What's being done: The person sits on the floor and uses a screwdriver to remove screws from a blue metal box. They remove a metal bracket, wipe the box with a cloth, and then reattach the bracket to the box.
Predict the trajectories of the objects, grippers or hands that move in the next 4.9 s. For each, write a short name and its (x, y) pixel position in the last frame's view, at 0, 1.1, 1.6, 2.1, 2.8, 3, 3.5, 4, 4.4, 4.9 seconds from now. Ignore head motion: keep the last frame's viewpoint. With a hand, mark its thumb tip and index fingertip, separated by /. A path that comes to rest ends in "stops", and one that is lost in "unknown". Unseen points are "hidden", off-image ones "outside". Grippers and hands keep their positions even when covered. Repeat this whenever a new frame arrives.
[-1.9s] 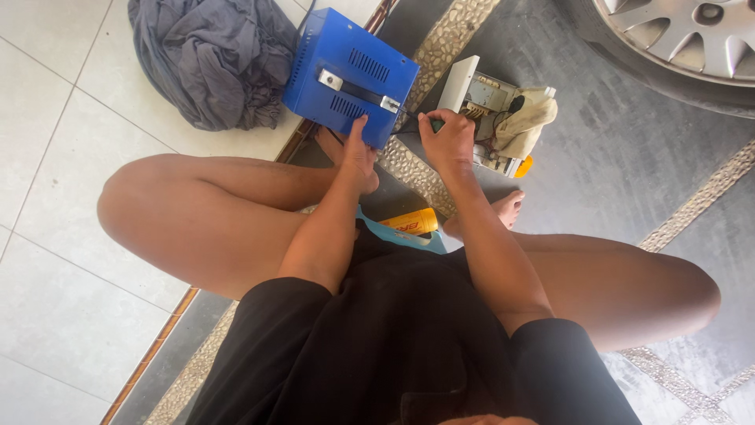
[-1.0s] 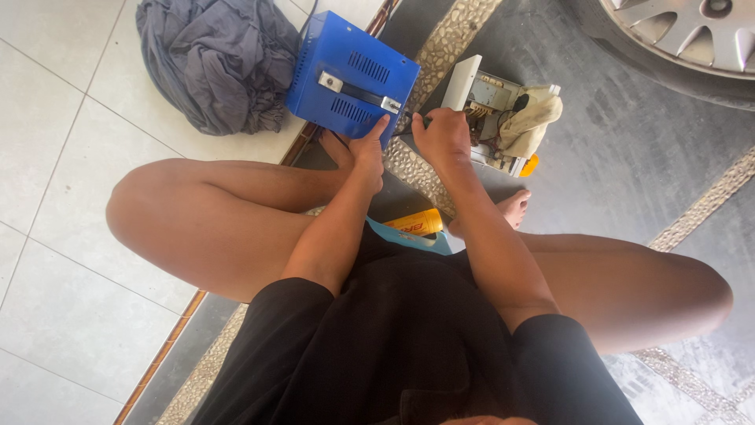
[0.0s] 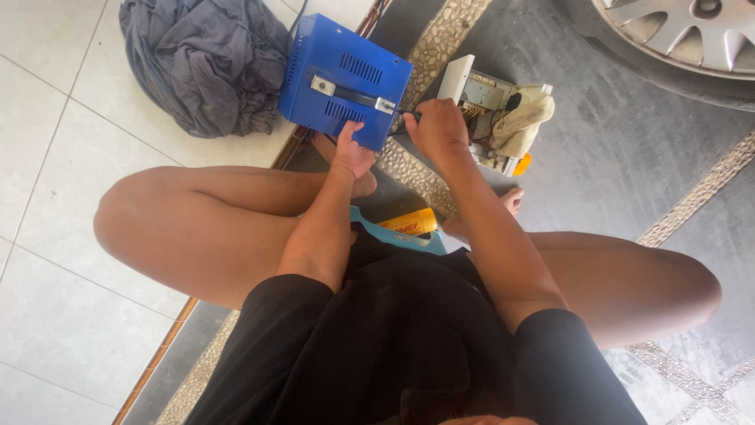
right hand: (406, 116)/(418, 125) (405, 120)/(413, 115) (404, 121)/(408, 109) (406, 122)/(409, 111) (413, 124)/(417, 116) (405, 101)/(429, 87) (414, 110)/(424, 106) (414, 111)/(426, 105) (415, 110)/(421, 108) (416, 104)/(426, 102)

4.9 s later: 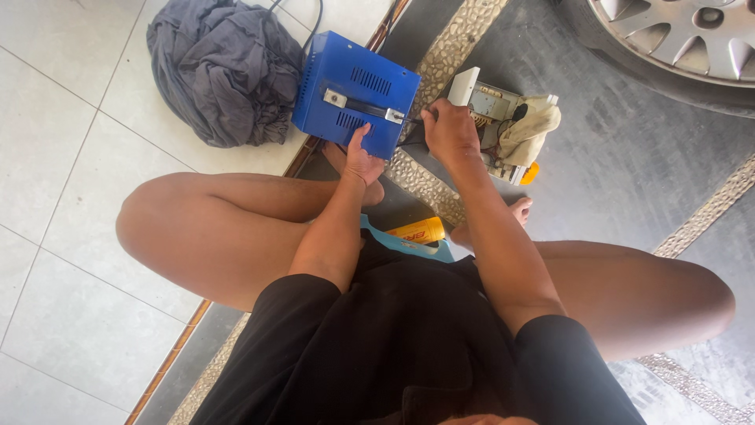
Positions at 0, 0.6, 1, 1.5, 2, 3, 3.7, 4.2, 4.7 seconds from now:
right hand: (423, 113)/(433, 111) (423, 122)/(426, 121) (426, 110)/(435, 112) (424, 113)/(432, 113) (426, 120)/(428, 112) (411, 117)/(430, 101) (428, 129)/(426, 120) stops

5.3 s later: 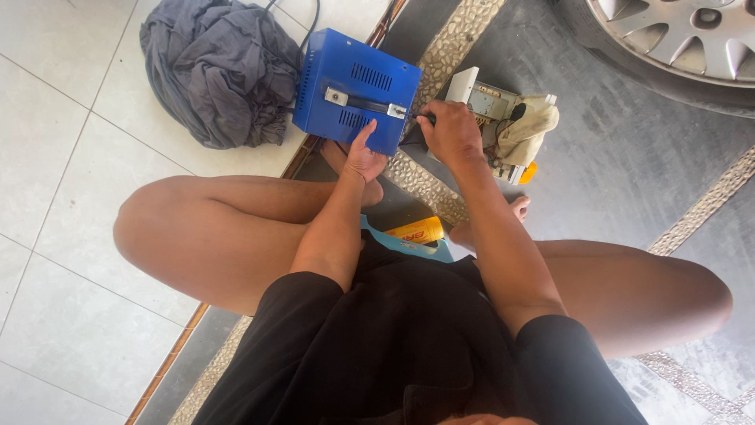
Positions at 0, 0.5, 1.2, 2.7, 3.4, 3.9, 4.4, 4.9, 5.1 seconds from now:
dark-handled screwdriver: (427, 118) (430, 114) (429, 118) (431, 117) (438, 119) (441, 120) (441, 111) (462, 103) (464, 79)
left hand: (374, 122)/(384, 118) (374, 121)/(385, 117) (375, 120)/(384, 116) (360, 123)/(379, 119) (396, 163)/(396, 164) (382, 9)/(382, 8) (347, 10)/(349, 8) outside outside
right hand: (419, 120)/(425, 115) (419, 115)/(436, 102) (419, 116)/(431, 112) (424, 115)/(431, 115) (427, 116)/(433, 115) (430, 117)/(434, 116) (433, 115)/(438, 111) (451, 101)/(454, 101) (466, 83)/(463, 75)

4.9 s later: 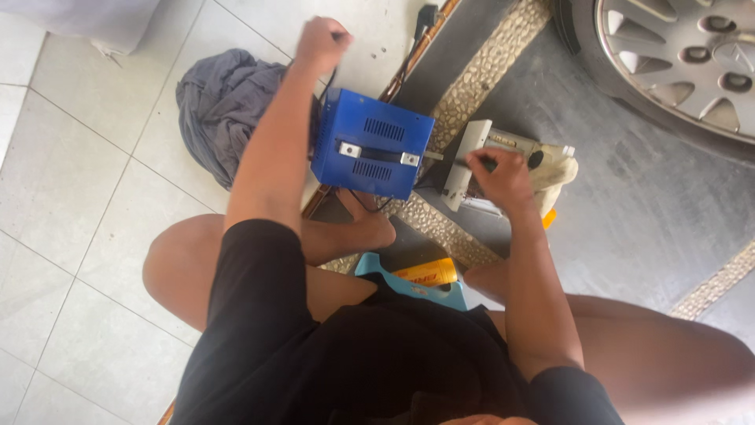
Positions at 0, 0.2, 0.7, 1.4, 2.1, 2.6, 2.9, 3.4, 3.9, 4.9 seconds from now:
dark-handled screwdriver: (478, 162) (480, 133) (451, 118) (446, 107) stops
black handle with metal brackets: (379, 155) (379, 155) (379, 155) (391, 162) (392, 161) (393, 163) (391, 165) (403, 167) (428, 171) (588, 201)
left hand: (351, 37)/(345, 38) (330, 44)/(319, 41) (345, 159)/(326, 145) (362, 152)/(348, 147) (356, 151)/(346, 148) (358, 151)/(348, 148) (358, 152)/(349, 148) (368, 150)/(358, 139) (388, 149)/(386, 139) (530, 162)/(520, 155)
right hand: (467, 156)/(471, 155) (484, 136)/(481, 127) (445, 134)/(452, 129) (417, 172)/(421, 158) (420, 170)/(425, 157) (418, 172)/(425, 159) (418, 174)/(424, 159) (424, 176)/(426, 165) (454, 176)/(453, 164) (606, 200)/(605, 194)

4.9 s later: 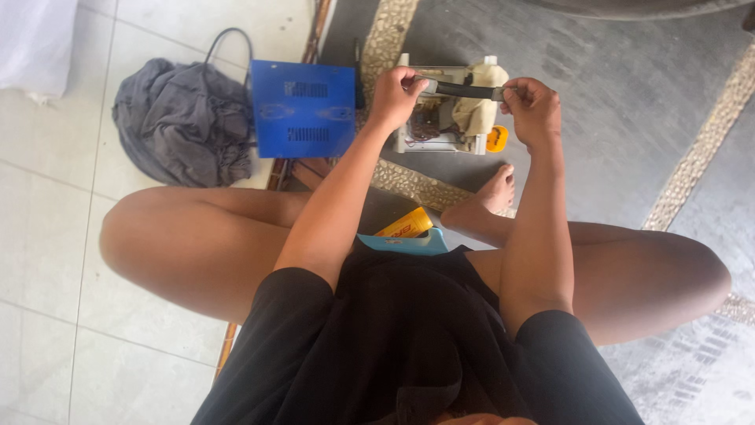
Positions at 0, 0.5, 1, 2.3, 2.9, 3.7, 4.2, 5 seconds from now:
blue metal box cover: (303, 109) (303, 109) (303, 109) (303, 109) (303, 109) (303, 109) (314, 82) (309, 79)
black handle with metal brackets: (464, 91) (544, 121) (546, 134) (490, 96) stops
grey cloth: (183, 124) (183, 124) (183, 124) (173, 125) (180, 112) (197, 142) (267, 148) (276, 147)
left hand: (426, 82)/(417, 80) (524, 94)/(519, 83) (545, 97)/(537, 87) (220, 138)/(193, 145) (130, 157)/(130, 153) (260, 137)/(259, 137) (290, 124)/(267, 111) (290, 121)/(254, 84)
right hand: (506, 93)/(505, 88) (553, 146)/(552, 144) (547, 159)/(546, 159) (327, 112)/(330, 110) (284, 136)/(280, 120) (276, 176)/(268, 139) (374, 93)/(375, 86) (349, 94)/(337, 75)

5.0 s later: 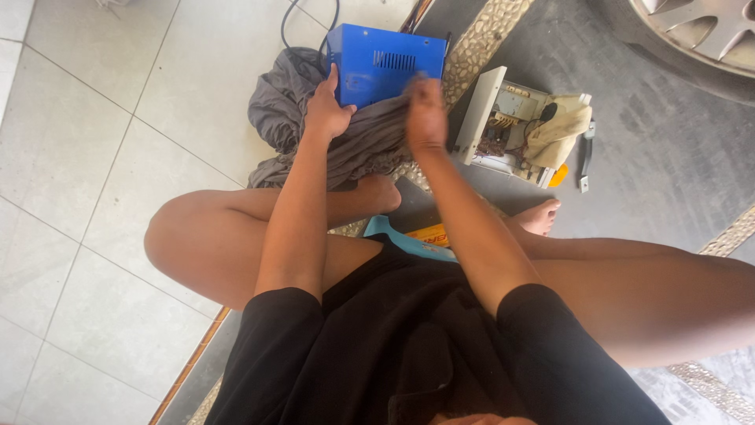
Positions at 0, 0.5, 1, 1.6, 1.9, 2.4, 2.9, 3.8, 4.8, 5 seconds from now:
grey cloth: (330, 130) (318, 125) (313, 124) (303, 126) (297, 126) (302, 129) (306, 126) (327, 129) (332, 127) (333, 126)
left hand: (354, 109)/(330, 62) (348, 108)/(334, 63) (345, 111)/(337, 68) (340, 111)/(329, 76) (340, 109)/(330, 74) (339, 113)/(333, 78) (344, 109)/(330, 75) stops
right hand: (422, 99)/(417, 77) (371, 94)/(360, 76) (359, 103)/(344, 82) (351, 89)/(339, 67) (360, 108)/(346, 82) (359, 92)/(348, 64) (372, 100)/(355, 75) (402, 106)/(397, 76) (436, 104)/(434, 77) (414, 102)/(407, 76)

